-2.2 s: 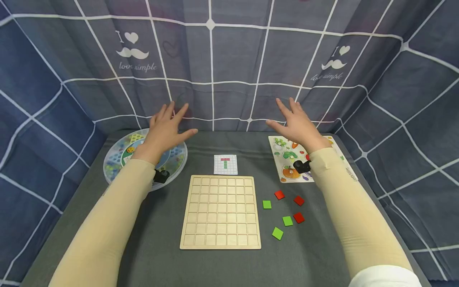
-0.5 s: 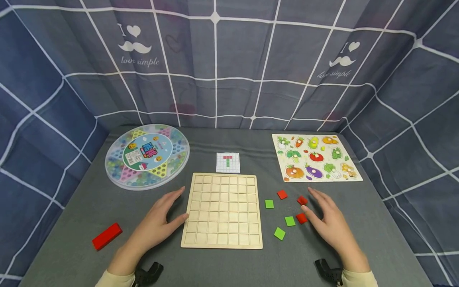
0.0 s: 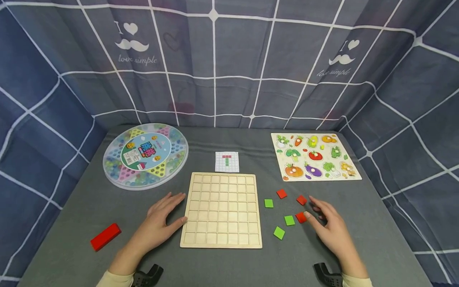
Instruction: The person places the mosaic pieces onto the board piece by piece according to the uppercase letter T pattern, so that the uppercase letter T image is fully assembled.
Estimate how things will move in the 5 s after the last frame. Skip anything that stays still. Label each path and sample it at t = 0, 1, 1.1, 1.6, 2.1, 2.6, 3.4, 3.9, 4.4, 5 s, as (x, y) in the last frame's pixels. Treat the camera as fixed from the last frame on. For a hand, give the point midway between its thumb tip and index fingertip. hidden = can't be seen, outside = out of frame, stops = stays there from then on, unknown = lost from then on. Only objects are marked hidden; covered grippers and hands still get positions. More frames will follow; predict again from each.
red square mosaic tile: (301, 218) (301, 217) (301, 216) (301, 205) (269, 183) (239, 180) (215, 188) stops
right hand: (308, 207) (302, 220) (302, 220) (301, 209) (268, 188) (236, 183) (213, 191) (213, 187) (234, 181) (270, 187)

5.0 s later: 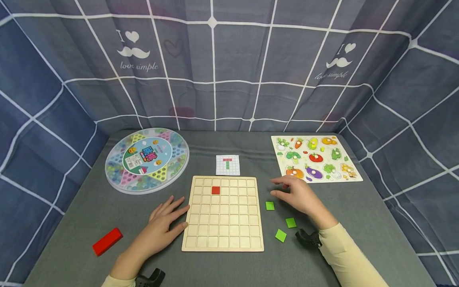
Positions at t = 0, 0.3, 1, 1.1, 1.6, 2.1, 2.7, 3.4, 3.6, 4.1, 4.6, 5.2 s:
red square mosaic tile: (282, 196) (282, 196) (283, 197) (283, 197) (282, 194) (273, 187) (246, 184) (226, 190) stops
right hand: (270, 189) (281, 191) (283, 197) (283, 197) (282, 196) (271, 190) (245, 185) (223, 191) (222, 193) (224, 188) (251, 184) (290, 192)

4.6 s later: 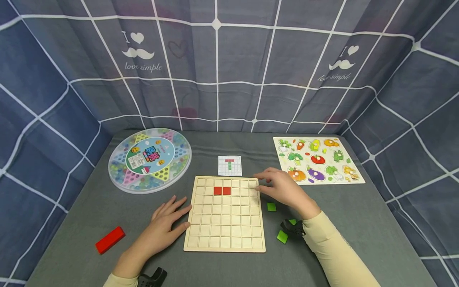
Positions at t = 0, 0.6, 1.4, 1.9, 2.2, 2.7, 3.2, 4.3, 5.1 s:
red square mosaic tile: hidden hidden (304, 203) (305, 201) (300, 195) (281, 186) (260, 184) (235, 191) (236, 191)
right hand: (253, 184) (292, 193) (304, 204) (306, 202) (300, 197) (279, 188) (257, 186) (232, 193) (257, 196)

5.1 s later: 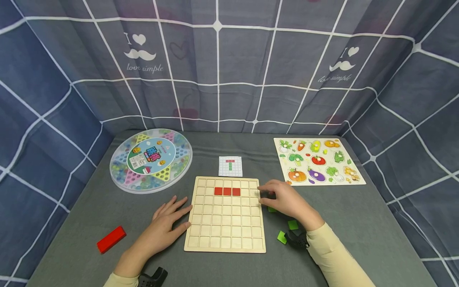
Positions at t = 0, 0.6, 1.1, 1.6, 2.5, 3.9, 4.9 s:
green square mosaic tile: (271, 210) (271, 210) (271, 210) (272, 208) (257, 200) (227, 200) (227, 200)
right hand: (257, 197) (271, 203) (271, 208) (271, 210) (257, 203) (226, 204) (269, 208)

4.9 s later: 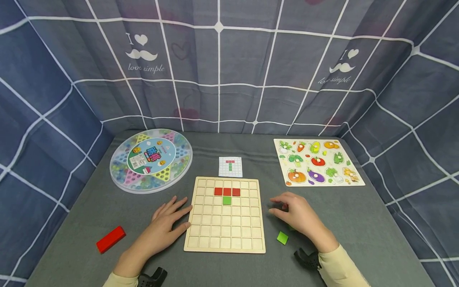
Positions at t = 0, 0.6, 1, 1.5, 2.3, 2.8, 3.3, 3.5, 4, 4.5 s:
green square mosaic tile: (292, 226) (292, 226) (292, 226) (293, 225) (276, 210) (247, 207) (230, 210) stops
right hand: (269, 209) (289, 221) (292, 225) (292, 227) (275, 214) (245, 209) (227, 214) (224, 213) (224, 214) (239, 213)

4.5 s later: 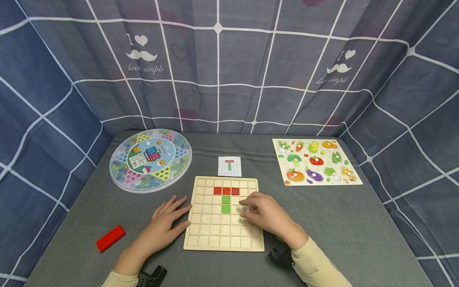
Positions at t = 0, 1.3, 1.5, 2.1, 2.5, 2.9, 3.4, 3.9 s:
green square mosaic tile: (281, 236) (281, 236) (281, 236) (282, 235) (282, 234) (275, 227) (253, 219) hidden
right hand: (238, 211) (278, 230) (278, 233) (277, 239) (278, 239) (273, 232) (250, 222) unknown

